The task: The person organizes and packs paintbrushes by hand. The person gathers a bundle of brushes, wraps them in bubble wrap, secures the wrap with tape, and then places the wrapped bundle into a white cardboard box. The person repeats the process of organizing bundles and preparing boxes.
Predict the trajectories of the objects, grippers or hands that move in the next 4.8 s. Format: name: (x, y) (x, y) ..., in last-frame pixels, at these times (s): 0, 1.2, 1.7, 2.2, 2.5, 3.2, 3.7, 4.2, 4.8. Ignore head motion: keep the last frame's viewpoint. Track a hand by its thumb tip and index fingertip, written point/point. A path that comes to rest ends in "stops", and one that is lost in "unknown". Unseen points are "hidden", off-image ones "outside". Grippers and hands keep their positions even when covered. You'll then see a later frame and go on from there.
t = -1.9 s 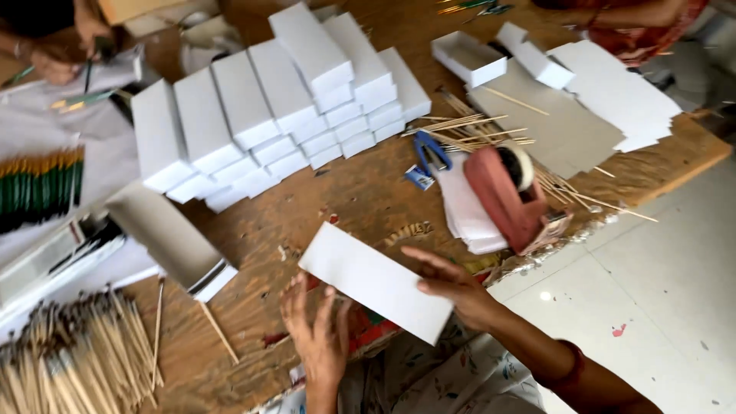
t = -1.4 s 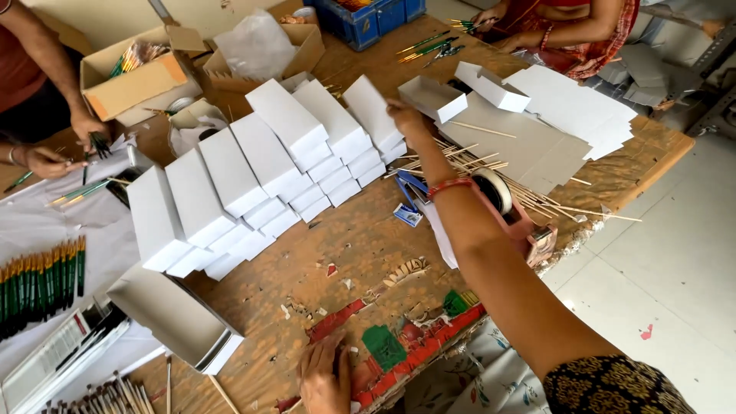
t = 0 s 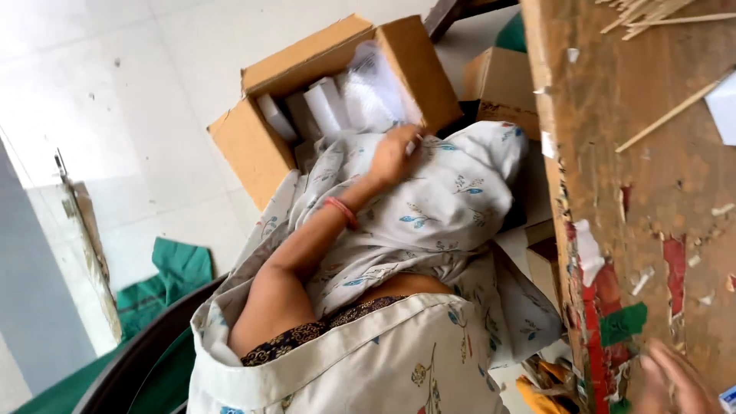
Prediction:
open white cardboard box tray: hidden (334, 124) (496, 325) (708, 301) stops
bubble wrap sheet: hidden (314, 91) (314, 91) (314, 91) (308, 41) (328, 87) hidden hidden outside
left hand: (416, 151)/(424, 140) (341, 135)/(330, 139) (370, 288)/(415, 276) (387, 115)/(378, 101) (378, 106)/(368, 105) (318, 104)/(318, 111) (637, 399)/(655, 373) outside outside

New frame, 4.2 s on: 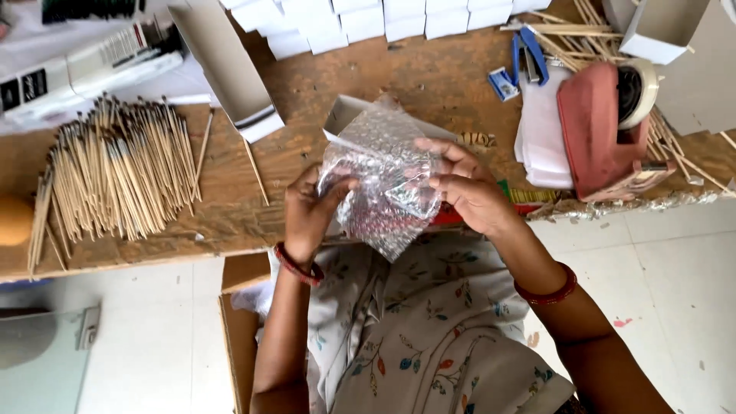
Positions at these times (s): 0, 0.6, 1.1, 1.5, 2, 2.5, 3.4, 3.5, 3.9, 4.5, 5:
open white cardboard box tray: (385, 132) (385, 132) (404, 170) (411, 168) (429, 173) (418, 173) stops
bubble wrap sheet: hidden outside (405, 26) (445, 84) (482, 97) (452, 112) (414, 126) stops
white tissue paper sheet: (543, 129) (543, 129) (543, 129) (543, 129) (543, 129) (519, 133) (401, 190) (403, 190) (414, 190) (409, 185) (414, 180)
left hand: (352, 181)/(347, 162) (372, 172)/(366, 161) (374, 176)/(352, 165) (407, 204)/(388, 178) (412, 201)/(393, 184) (406, 203)/(401, 165) (383, 173)/(370, 174) (377, 174)/(369, 174) (377, 180)/(366, 174) (375, 173)/(365, 169) (418, 195)/(403, 176)
right hand: (434, 177)/(426, 162) (454, 109)/(436, 108) (420, 200)/(418, 167) (424, 180)/(437, 153) (462, 208)/(441, 180) (531, 125)/(525, 107) (415, 203)/(404, 185) (421, 203)/(419, 187) (449, 200)/(454, 174) (456, 165)/(461, 159) (456, 168)/(461, 167)

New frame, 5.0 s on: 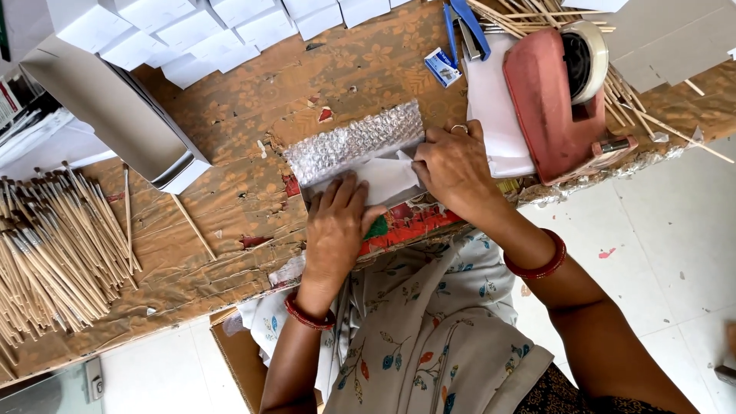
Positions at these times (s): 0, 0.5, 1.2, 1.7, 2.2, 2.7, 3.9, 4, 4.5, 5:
open white cardboard box tray: (370, 184) (373, 175) (349, 118) (327, 50) stops
bubble wrap sheet: (354, 144) (354, 144) (329, 97) (311, 22) stops
white tissue paper sheet: (377, 181) (375, 175) (346, 123) (328, 50) stops
large bundle of wooden paintbrushes: hidden hidden hidden (54, 220) (87, 215) (109, 209) outside outside (301, 136) (277, 123)
left hand: (381, 207)/(361, 189) (372, 209)/(360, 184) (337, 209)/(343, 174) outside (115, 191)/(11, 203) (169, 172)/(81, 178) (27, 188)/outside (68, 151)/(25, 135) (337, 179)/(331, 135) (315, 146)/(309, 119)
right hand: (416, 165)/(422, 163) (397, 177)/(401, 167) (364, 93)/(347, 85) (292, 138)/(278, 134) (284, 143)/(268, 134) (284, 149)/(269, 141) (294, 134)/(280, 130) (291, 132)/(277, 116) (303, 184)/(257, 105) (291, 128)/(278, 106)

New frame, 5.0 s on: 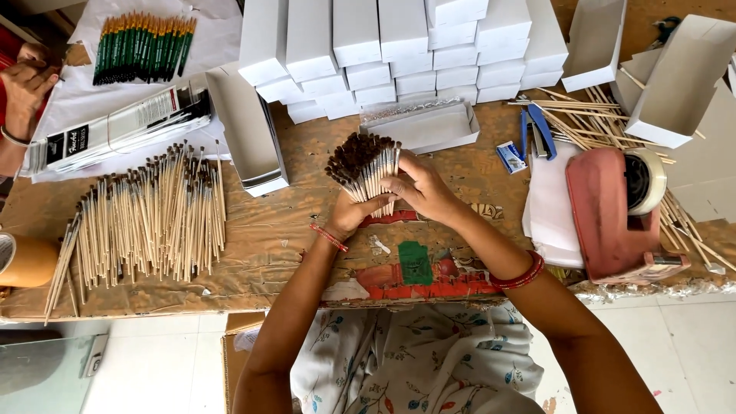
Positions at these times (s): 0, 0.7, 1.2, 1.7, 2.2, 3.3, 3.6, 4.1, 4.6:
right hand: (382, 180)/(376, 162) (387, 175)/(382, 163) (391, 171)/(390, 162) (393, 171)/(393, 165) (397, 164)/(395, 149) (480, 106)/(468, 105) (392, 155)/(381, 142) (391, 174)/(386, 155) (398, 162)/(395, 154)

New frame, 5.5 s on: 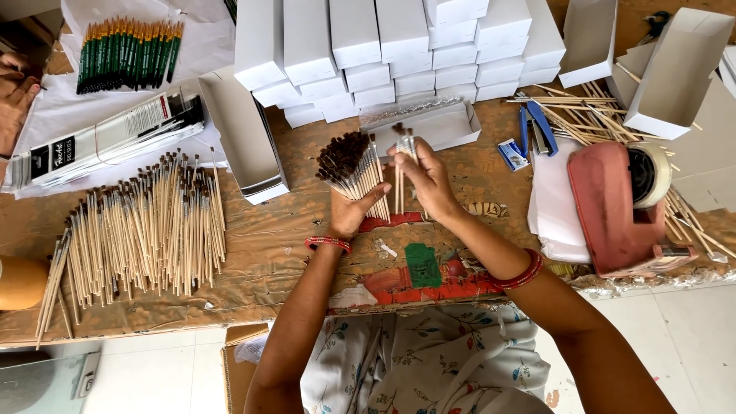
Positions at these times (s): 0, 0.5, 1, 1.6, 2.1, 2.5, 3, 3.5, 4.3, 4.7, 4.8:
small bunch of wooden paintbrushes: (406, 167) (412, 165) (415, 170) (406, 169) (403, 170) (404, 169) (405, 171) (403, 172) (421, 131) (419, 160) (419, 160)
right hand: (400, 157)/(391, 155) (403, 157)/(396, 144) (393, 168)/(391, 163) (399, 161)/(395, 151) (397, 163)/(393, 154) (398, 162)/(392, 155) (390, 172)/(388, 165) (390, 172)/(389, 164) (416, 146)/(409, 125) (407, 154)/(401, 148) (403, 154)/(395, 147)

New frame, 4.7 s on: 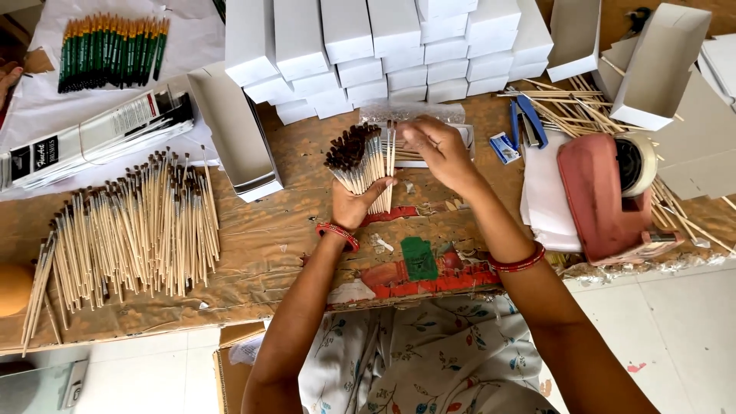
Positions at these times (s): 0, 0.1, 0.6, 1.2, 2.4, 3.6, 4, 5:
small bunch of wooden paintbrushes: hidden hidden (411, 152) (404, 158) (414, 162) (411, 163) (429, 152) (518, 102)
left hand: (391, 180)/(386, 170) (391, 180)/(386, 169) (392, 182)/(383, 167) (391, 183)/(383, 170) (387, 180)/(381, 169) (384, 178)/(378, 169) (380, 175)/(381, 164) (378, 171)/(378, 167)
right hand: (402, 149)/(396, 142) (399, 148)/(391, 142) (391, 160)/(389, 155) (400, 153)/(393, 150) (393, 160)/(389, 145) (389, 165)/(387, 152) (403, 149)/(402, 138) (505, 107)/(512, 94)

